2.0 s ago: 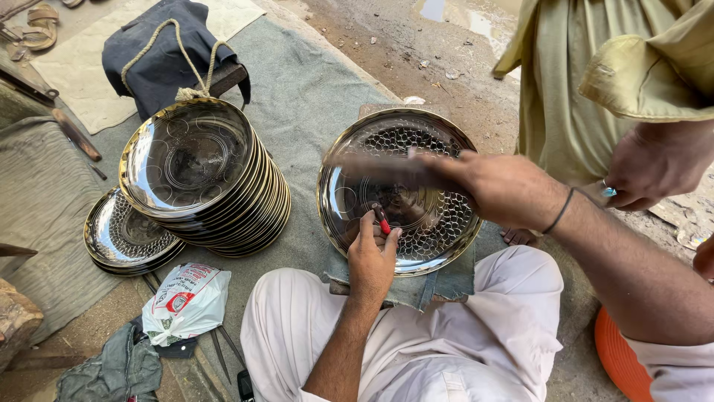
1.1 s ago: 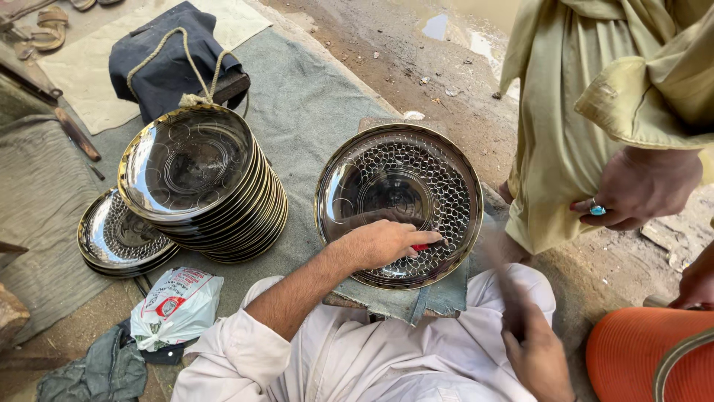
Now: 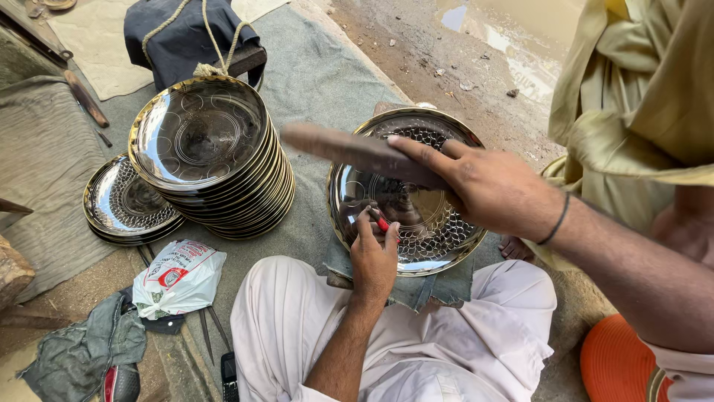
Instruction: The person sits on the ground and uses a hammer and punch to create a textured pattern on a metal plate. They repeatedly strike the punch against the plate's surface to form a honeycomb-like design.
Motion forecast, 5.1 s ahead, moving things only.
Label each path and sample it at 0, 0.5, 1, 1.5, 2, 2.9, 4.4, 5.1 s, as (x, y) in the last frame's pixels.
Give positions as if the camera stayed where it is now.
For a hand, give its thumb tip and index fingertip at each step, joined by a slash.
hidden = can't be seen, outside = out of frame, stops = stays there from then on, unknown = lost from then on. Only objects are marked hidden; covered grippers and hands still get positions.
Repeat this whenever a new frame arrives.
long wooden mallet stick: (430, 170) (530, 235) (533, 280) (481, 208) (502, 220) (531, 295) (497, 206) (551, 226)
red-handled metal punch: (380, 221) (400, 211) (422, 228) (389, 219) (399, 218) (440, 210) (409, 235) (436, 212)
gold-rimmed metal plate with honeycomb pattern: (408, 191) (415, 198) (407, 197) (410, 195) (410, 199) (416, 203) (407, 223) (417, 207)
left hand: (397, 225)/(376, 211) (410, 221)/(398, 195) (418, 239)/(434, 211) (402, 223)/(382, 210) (410, 229)/(399, 210) (444, 226)/(446, 191) (421, 242)/(403, 215) (442, 227)/(438, 197)
right hand: (449, 183)/(393, 138) (523, 259)/(518, 190) (524, 298)/(542, 251) (487, 203)/(423, 178) (509, 227)/(465, 187) (510, 287)/(522, 261) (496, 216)/(460, 173) (554, 235)/(515, 187)

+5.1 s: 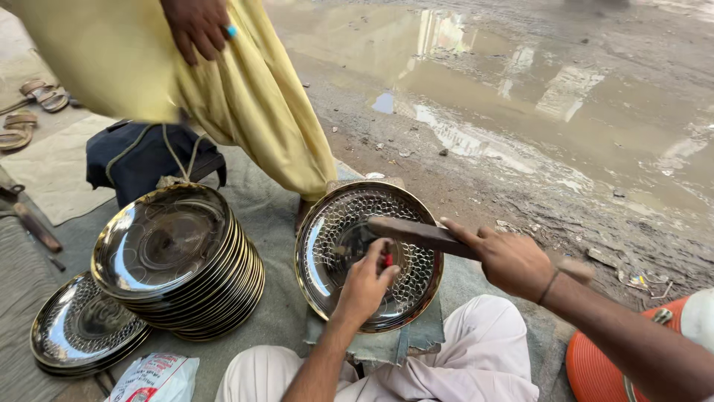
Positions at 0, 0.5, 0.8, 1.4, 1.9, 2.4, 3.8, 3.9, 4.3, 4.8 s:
long wooden mallet stick: (480, 248) (489, 278) (504, 330) (492, 307) (426, 224) (475, 230) (489, 281) (480, 270) (421, 230) (453, 228)
red-handled metal punch: (387, 257) (404, 261) (409, 273) (404, 271) (364, 274) (376, 266) (397, 277) (389, 276) (364, 284) (370, 269)
left hand: (394, 269)/(387, 243) (408, 273)/(406, 246) (407, 286)/(425, 261) (403, 284)/(413, 256) (374, 281)/(356, 259) (385, 276)/(375, 249) (400, 288)/(399, 258) (398, 287)/(389, 258) (375, 288)/(354, 270) (382, 277)/(369, 257)
right hand: (484, 256)/(443, 221) (495, 297)/(473, 239) (495, 350)/(511, 301) (493, 332)/(485, 276) (444, 239)/(399, 202) (462, 232)/(428, 219) (501, 301)/(481, 249) (488, 291)/(464, 243) (432, 235)/(396, 214) (440, 265)/(438, 224)

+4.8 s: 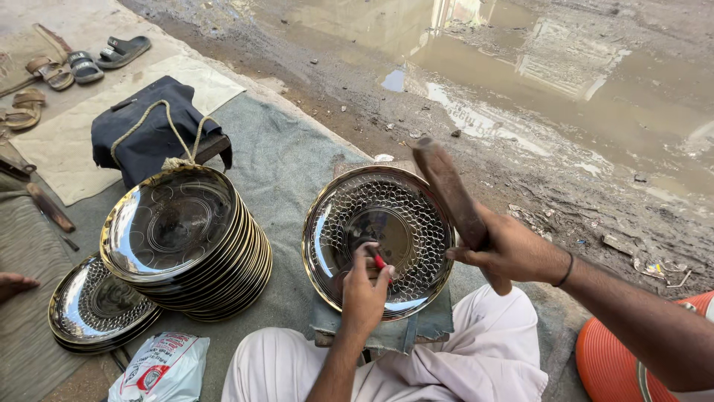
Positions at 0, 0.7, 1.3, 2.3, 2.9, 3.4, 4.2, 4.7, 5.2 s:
long wooden mallet stick: (466, 219) (482, 242) (499, 345) (458, 225) (480, 243) (508, 339) (469, 247) (468, 234) (490, 290)
red-handled metal punch: (378, 259) (399, 262) (421, 289) (368, 272) (392, 262) (422, 286) (387, 263) (400, 265) (403, 271)
left hand: (390, 268)/(377, 246) (402, 275)/(396, 244) (413, 300)/(437, 285) (382, 280)/(366, 267) (402, 277)/(391, 244) (415, 301)/(434, 278) (394, 280)/(387, 255) (406, 284)/(401, 246) (407, 287)/(404, 251)
right hand: (452, 257)/(450, 214) (485, 273)/(473, 212) (493, 359)/(500, 306) (445, 227)/(404, 214) (477, 263)/(452, 212) (492, 353)/(511, 303) (473, 258)/(446, 216) (469, 256)/(442, 201) (490, 305)/(473, 249)

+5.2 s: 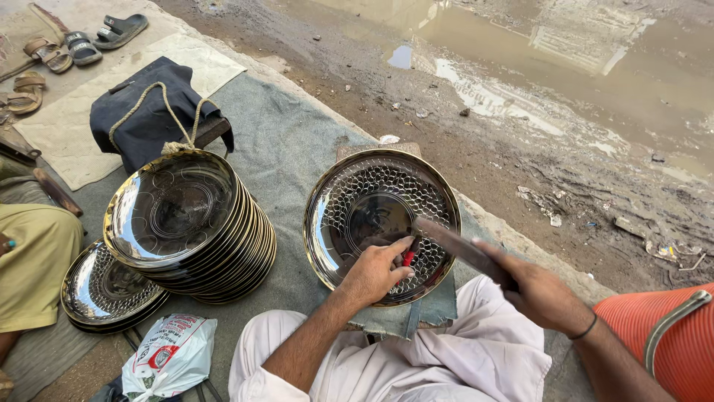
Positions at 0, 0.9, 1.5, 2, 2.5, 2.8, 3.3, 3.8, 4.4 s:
long wooden mallet stick: (500, 274) (518, 320) (468, 226) (497, 279) (461, 234) (541, 226) (506, 237) (484, 251) (485, 230)
red-handled metal punch: (409, 256) (421, 271) (385, 253) (411, 264) (356, 250) (356, 254) (408, 244) (403, 244) (383, 245)
left hand: (413, 272)/(410, 235) (420, 288)/(436, 259) (397, 271)/(383, 243) (412, 283)/(412, 249) (366, 259)/(357, 235) (369, 259)/(353, 239) (410, 256)/(418, 225) (406, 257)/(411, 226) (390, 261)/(381, 227)
right hand: (499, 289)/(482, 232) (500, 334)/(527, 289) (485, 253)/(446, 212) (483, 291)/(485, 236) (444, 256)/(466, 215) (476, 257)/(502, 212) (482, 277)/(490, 249) (474, 288)/(486, 248) (475, 260)/(482, 221)

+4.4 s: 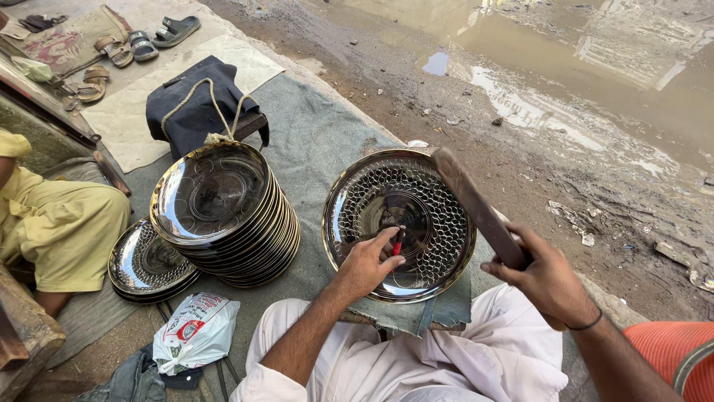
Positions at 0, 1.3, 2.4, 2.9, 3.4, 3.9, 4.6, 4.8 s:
long wooden mallet stick: (500, 238) (512, 299) (505, 346) (498, 265) (429, 205) (465, 222) (521, 275) (496, 243)
red-handled metal punch: (397, 245) (397, 250) (416, 272) (393, 254) (371, 252) (380, 252) (393, 254) (387, 253)
left hand: (403, 260)/(397, 227) (401, 264)/(398, 233) (415, 282)/(434, 261) (398, 268)/(394, 235) (384, 265)/(366, 240) (391, 265)/(375, 235) (397, 272)/(395, 235) (392, 271)/(386, 237)
right hand: (487, 267)/(498, 229) (495, 318)/(506, 279) (503, 372)/(511, 317) (510, 283)/(483, 231) (446, 219)/(401, 196) (487, 236)/(442, 201) (510, 300)/(515, 244) (502, 264)/(483, 221)

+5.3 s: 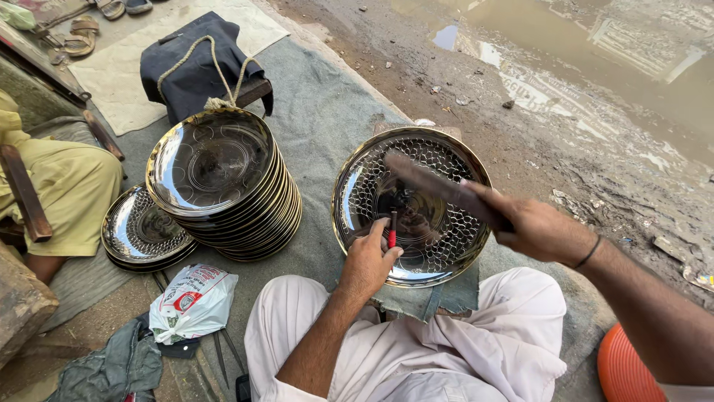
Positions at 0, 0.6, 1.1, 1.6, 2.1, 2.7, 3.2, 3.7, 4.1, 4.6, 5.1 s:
long wooden mallet stick: (485, 210) (516, 273) (501, 226) (462, 199) (499, 192) (531, 292) (514, 242) (473, 187) (466, 185) (495, 179) (479, 184)
red-handled metal punch: (392, 234) (412, 238) (408, 239) (387, 239) (393, 238) (432, 255) (400, 234) (398, 234) (395, 238) (391, 241) (407, 236)
left hand: (401, 251)/(386, 219) (415, 254)/(414, 221) (412, 257)/(406, 221) (400, 251)/(381, 226) (404, 246)/(384, 223) (428, 272)/(441, 239) (411, 248)/(395, 220) (407, 252)/(393, 223) (407, 254)/(391, 230) (406, 249)/(389, 235) (419, 251)/(405, 225)
right hand: (499, 241)/(461, 197) (505, 294)/(509, 239) (511, 245)/(506, 223) (475, 208)/(464, 197) (474, 194)/(465, 185) (533, 316)/(528, 278) (518, 268)/(512, 223) (492, 206)/(477, 196) (477, 201)/(466, 194) (470, 185)/(453, 180) (502, 192)/(488, 191)

